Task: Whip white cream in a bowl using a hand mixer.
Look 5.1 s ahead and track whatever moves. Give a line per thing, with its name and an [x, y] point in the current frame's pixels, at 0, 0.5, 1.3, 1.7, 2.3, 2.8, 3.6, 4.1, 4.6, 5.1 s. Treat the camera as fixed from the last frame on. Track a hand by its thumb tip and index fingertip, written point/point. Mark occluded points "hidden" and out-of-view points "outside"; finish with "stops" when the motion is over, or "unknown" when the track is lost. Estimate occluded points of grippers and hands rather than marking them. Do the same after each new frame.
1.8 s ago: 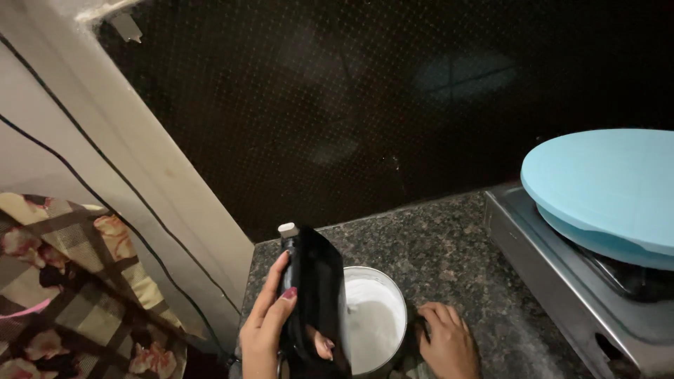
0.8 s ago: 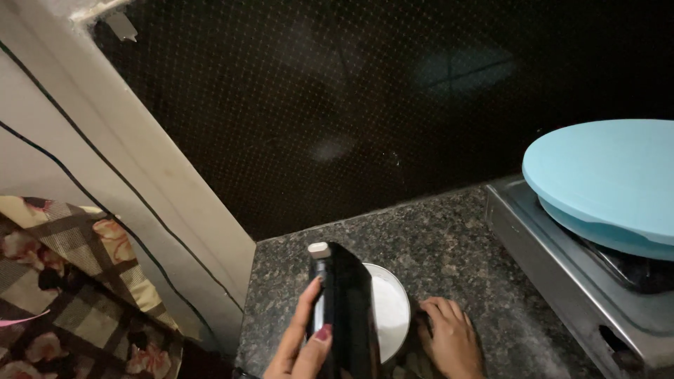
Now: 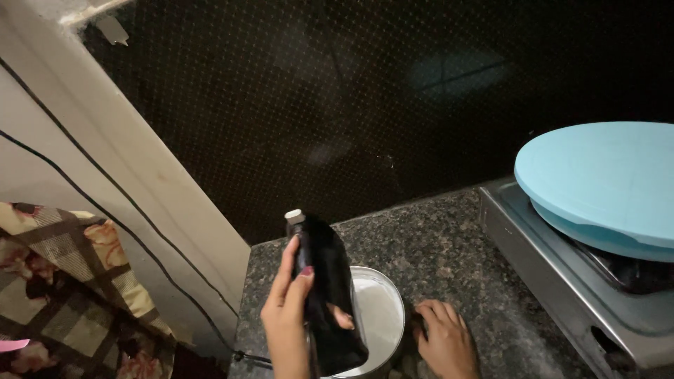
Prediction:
black electric hand mixer: [324, 290] [358, 297] [316, 308] [334, 295] [357, 294] [343, 310] [344, 291] [353, 314] [305, 312] [333, 311]
left hand: [304, 275]/[293, 242] [347, 298]/[337, 260] [294, 312]/[289, 279] [312, 286]/[307, 258] [346, 292]/[337, 253] [328, 321]/[319, 275] [328, 273]/[318, 238] [345, 317]/[337, 271] [287, 294]/[289, 253] [329, 292]/[325, 246]

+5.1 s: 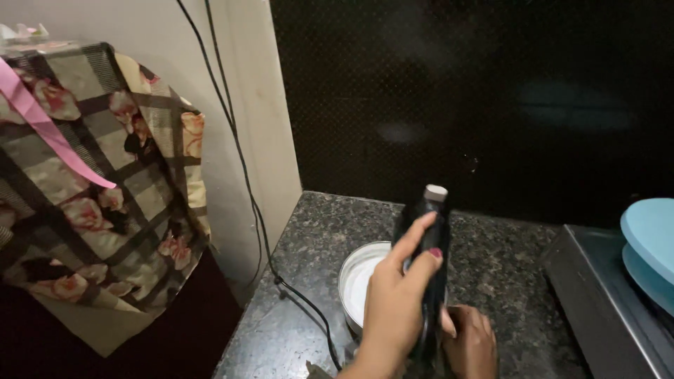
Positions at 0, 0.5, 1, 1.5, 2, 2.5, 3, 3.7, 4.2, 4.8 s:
black electric hand mixer: [423, 274] [385, 274] [419, 249] [463, 249] [467, 252] [474, 254] [464, 251] [465, 248] [439, 250] [453, 241]
left hand: [432, 255]/[433, 214] [394, 249]/[401, 217] [432, 249]/[409, 213] [368, 299]/[358, 284] [364, 306]/[353, 267] [354, 292]/[355, 266] [354, 291]/[352, 266] [343, 276]/[340, 254] [355, 291]/[345, 261] [356, 300]/[348, 269]
right hand: [445, 326]/[451, 308] [466, 288]/[454, 286] [434, 210]/[434, 237] [457, 241]/[484, 238] [465, 244]/[481, 235] [471, 251]/[484, 238] [466, 242]/[483, 232] [462, 240]/[478, 226] [428, 237]/[450, 228] [442, 226]/[458, 217]

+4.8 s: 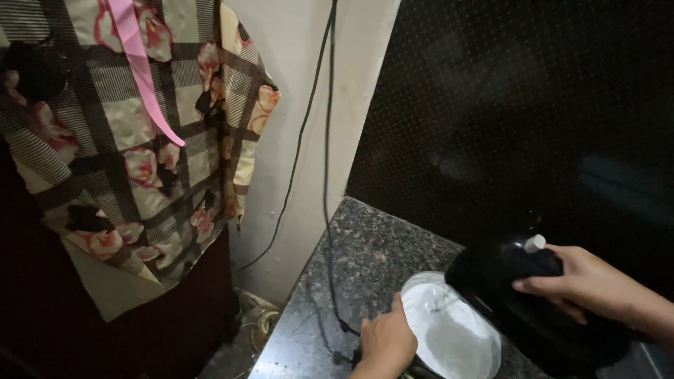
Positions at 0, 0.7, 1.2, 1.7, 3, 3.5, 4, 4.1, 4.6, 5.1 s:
black electric hand mixer: [527, 303] [539, 312] [537, 315] [525, 314] [529, 319] [518, 319] [520, 325] [534, 335] [541, 337] [549, 326]
left hand: [400, 331]/[392, 293] [397, 325]/[395, 288] [396, 326]/[394, 288] [397, 329]/[394, 289] [398, 325]/[395, 288] [399, 328]/[393, 288] [397, 328]/[395, 289] [397, 331]/[394, 289] [395, 328]/[390, 292] [564, 358]/[539, 301]
right hand: [520, 285]/[535, 280] [526, 300]/[528, 283] [535, 307]/[528, 284] [528, 305]/[539, 294] [526, 306]/[542, 299] [514, 306]/[537, 305] [512, 301]/[529, 300] [519, 312]/[534, 310] [525, 297]/[537, 309] [559, 270]/[529, 262]

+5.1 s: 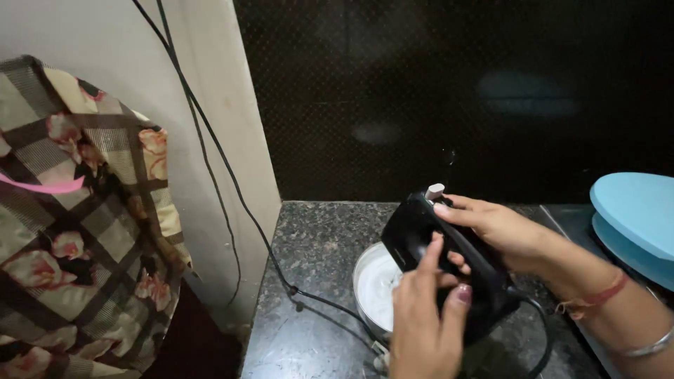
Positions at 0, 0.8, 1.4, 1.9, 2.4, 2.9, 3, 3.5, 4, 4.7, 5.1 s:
black electric hand mixer: [448, 261] [406, 261] [402, 274] [377, 259] [400, 252] [415, 271] [415, 274] [393, 283] [370, 276] [403, 267] [416, 273]
left hand: [456, 287]/[431, 243] [403, 239]/[414, 218] [398, 279]/[404, 254] [369, 246]/[374, 220] [393, 240]/[395, 214] [413, 268]/[416, 242] [413, 272]/[414, 246] [387, 293]/[389, 264] [363, 283]/[365, 255] [405, 259]/[408, 233] [416, 278]/[418, 251]
right hand: [440, 207]/[425, 207] [454, 253]/[436, 253] [438, 287]/[430, 287] [428, 290]/[423, 291] [429, 292]/[426, 291] [432, 295]/[427, 293] [432, 296]/[425, 296] [430, 290]/[426, 291] [432, 290]/[424, 294] [428, 312]/[426, 296] [407, 320]/[423, 278]

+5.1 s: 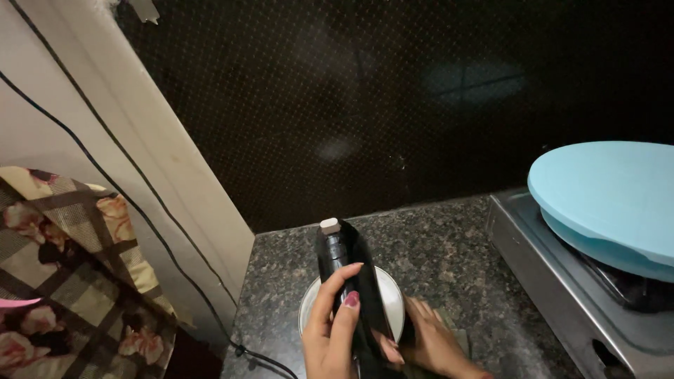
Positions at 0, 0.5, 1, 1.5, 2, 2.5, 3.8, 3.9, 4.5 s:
black electric hand mixer: [353, 297] [330, 300] [343, 293] [325, 304] [322, 298] [314, 300] [378, 281] [369, 277] [370, 261]
left hand: [352, 302]/[354, 273] [329, 299]/[330, 270] [344, 287]/[347, 258] [320, 299]/[324, 271] [324, 288]/[328, 261] [313, 288]/[319, 259] [298, 339]/[284, 324] [304, 343]/[291, 325] [310, 344]/[296, 311]
right hand: [384, 338]/[398, 289] [386, 369]/[398, 293] [389, 357]/[404, 281] [388, 335]/[405, 285] [389, 331]/[404, 290] [395, 324]/[407, 292] [342, 263]/[359, 251] [337, 261]/[348, 248] [350, 254]/[358, 245]

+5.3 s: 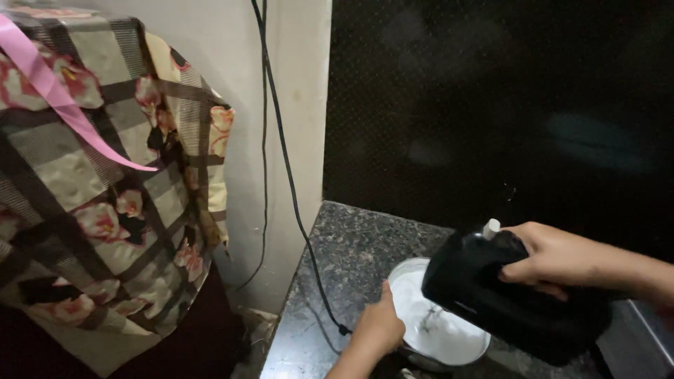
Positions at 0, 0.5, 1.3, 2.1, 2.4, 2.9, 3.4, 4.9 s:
black electric hand mixer: [511, 293] [507, 280] [509, 290] [496, 276] [534, 290] [518, 293] [497, 284] [522, 283]
left hand: [392, 324]/[377, 280] [402, 320]/[383, 283] [394, 315]/[378, 272] [393, 312]/[378, 283] [381, 304]/[372, 273] [388, 319]/[379, 281] [388, 317]/[379, 283] [391, 314]/[383, 283]
right hand: [505, 272]/[494, 258] [508, 265]/[503, 251] [499, 270]/[497, 263] [486, 257]/[488, 253] [519, 274]/[516, 263] [506, 270]/[509, 262] [499, 266]/[493, 257] [503, 266]/[505, 256]

